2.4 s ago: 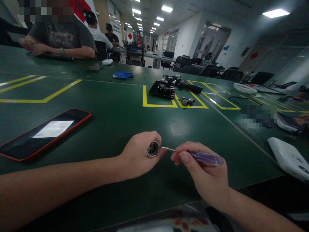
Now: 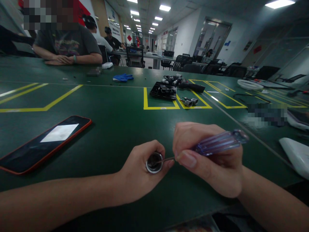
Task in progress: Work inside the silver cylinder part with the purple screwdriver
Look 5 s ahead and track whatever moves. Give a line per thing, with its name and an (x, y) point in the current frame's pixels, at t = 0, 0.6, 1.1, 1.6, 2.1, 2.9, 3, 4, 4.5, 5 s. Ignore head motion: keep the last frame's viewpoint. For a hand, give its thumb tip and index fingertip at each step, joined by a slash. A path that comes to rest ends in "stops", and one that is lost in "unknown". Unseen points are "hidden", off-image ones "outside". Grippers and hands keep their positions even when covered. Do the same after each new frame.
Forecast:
purple screwdriver: (205, 148) (208, 156) (201, 160) (200, 185) (199, 186) (198, 171) (200, 169) (198, 164) (204, 171) (213, 177)
right hand: (180, 159)/(182, 172) (182, 162)/(184, 172) (177, 165)/(176, 173) (171, 176)/(172, 184) (177, 178)/(173, 186) (185, 171)/(178, 178) (188, 169)/(178, 177) (184, 165)/(180, 167) (186, 171)/(182, 171) (188, 174)/(186, 180)

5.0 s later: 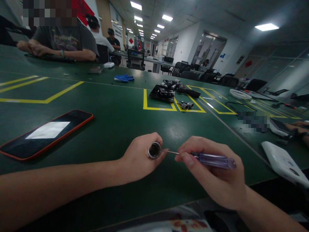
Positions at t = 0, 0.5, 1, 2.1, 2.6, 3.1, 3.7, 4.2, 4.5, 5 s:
purple screwdriver: (202, 159) (193, 157) (193, 153) (183, 133) (180, 134) (181, 135) (182, 137) (187, 138) (186, 140) (190, 133)
right hand: (183, 158)/(181, 162) (179, 156)/(176, 159) (187, 149)/(184, 153) (166, 135)/(170, 145) (163, 136)/(168, 145) (165, 138)/(168, 147) (166, 140)/(169, 148) (172, 140)/(174, 147) (171, 143)/(173, 150) (174, 134)/(175, 142)

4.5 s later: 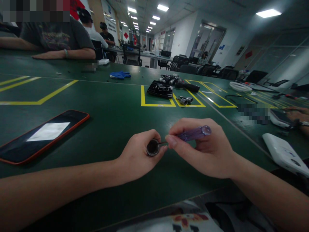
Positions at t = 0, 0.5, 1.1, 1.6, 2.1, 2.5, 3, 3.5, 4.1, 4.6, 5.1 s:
silver cylinder part: (153, 148) (151, 146) (147, 132) stops
purple screwdriver: (185, 137) (189, 129) (178, 121) (176, 128) (176, 129) (175, 122) (176, 127) (174, 122) (178, 127) (177, 124) (180, 126)
left hand: (165, 147)/(159, 148) (162, 144)/(157, 145) (156, 132)/(152, 132) stops
right hand: (169, 140)/(171, 147) (171, 131)/(173, 139) (171, 125)/(169, 124) (171, 133)/(167, 130) (167, 133)/(162, 132) (169, 125)/(166, 125) (168, 130)/(164, 129) (169, 122)/(167, 124) (170, 130)/(167, 131) (170, 124)/(169, 126) (171, 127)/(170, 131)

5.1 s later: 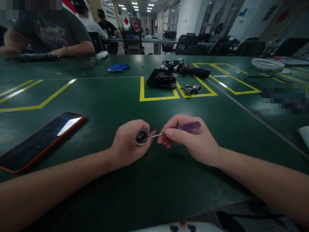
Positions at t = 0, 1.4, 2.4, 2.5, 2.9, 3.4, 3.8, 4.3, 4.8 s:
silver cylinder part: (141, 137) (145, 146) (139, 137) (139, 137) (140, 140) stops
purple screwdriver: (177, 130) (175, 141) (175, 133) (175, 132) (172, 133) (174, 129) (177, 134) (171, 130) (174, 124)
left hand: (151, 135)/(146, 136) (154, 144)/(151, 144) (151, 133)/(144, 136) (151, 133)/(144, 136) (150, 136)/(146, 139) (153, 137)/(147, 139) (152, 138)/(146, 141) (153, 138)/(148, 140) (155, 139)/(149, 141)
right hand: (165, 133)/(164, 137) (145, 142)/(159, 157) (160, 132)/(158, 140) (162, 130)/(159, 137) (164, 125)/(161, 135) (168, 122)/(165, 133) (163, 132)/(161, 138) (164, 122)/(162, 132) (167, 116)/(165, 127)

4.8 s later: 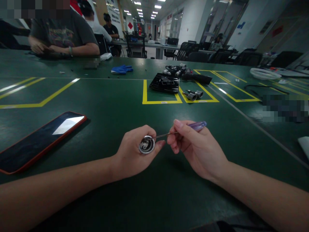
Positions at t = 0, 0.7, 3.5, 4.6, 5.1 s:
silver cylinder part: (147, 144) (146, 149) (144, 156) (146, 153) (146, 152)
purple screwdriver: (182, 130) (180, 134) (176, 135) (186, 137) (184, 165)
left hand: (159, 144)/(153, 145) (166, 152)/(158, 150) (165, 159)/(156, 156) (162, 153)/(153, 155) (156, 149)/(151, 151)
right hand: (175, 121)/(172, 132) (154, 133)/(160, 151) (139, 139)/(160, 161) (162, 133)/(167, 150) (156, 164)/(159, 176)

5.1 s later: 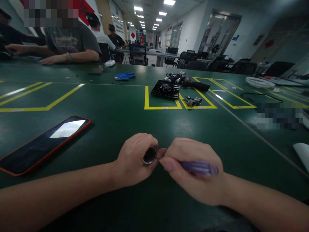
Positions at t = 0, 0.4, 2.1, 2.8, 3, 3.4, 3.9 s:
purple screwdriver: (187, 166) (180, 138) (173, 130) (188, 143) (194, 144) (191, 151) (185, 148)
left hand: (159, 153)/(155, 154) (160, 149)/(155, 151) (166, 155)/(158, 153) (167, 155)/(157, 154) (168, 155)/(158, 154) (169, 158)/(158, 157) (167, 155)/(158, 155)
right hand: (162, 165)/(165, 176) (173, 127)/(171, 140) (142, 134)/(158, 151) (164, 144)/(172, 159) (170, 140)/(172, 158) (167, 153)/(168, 163) (162, 152)/(165, 159)

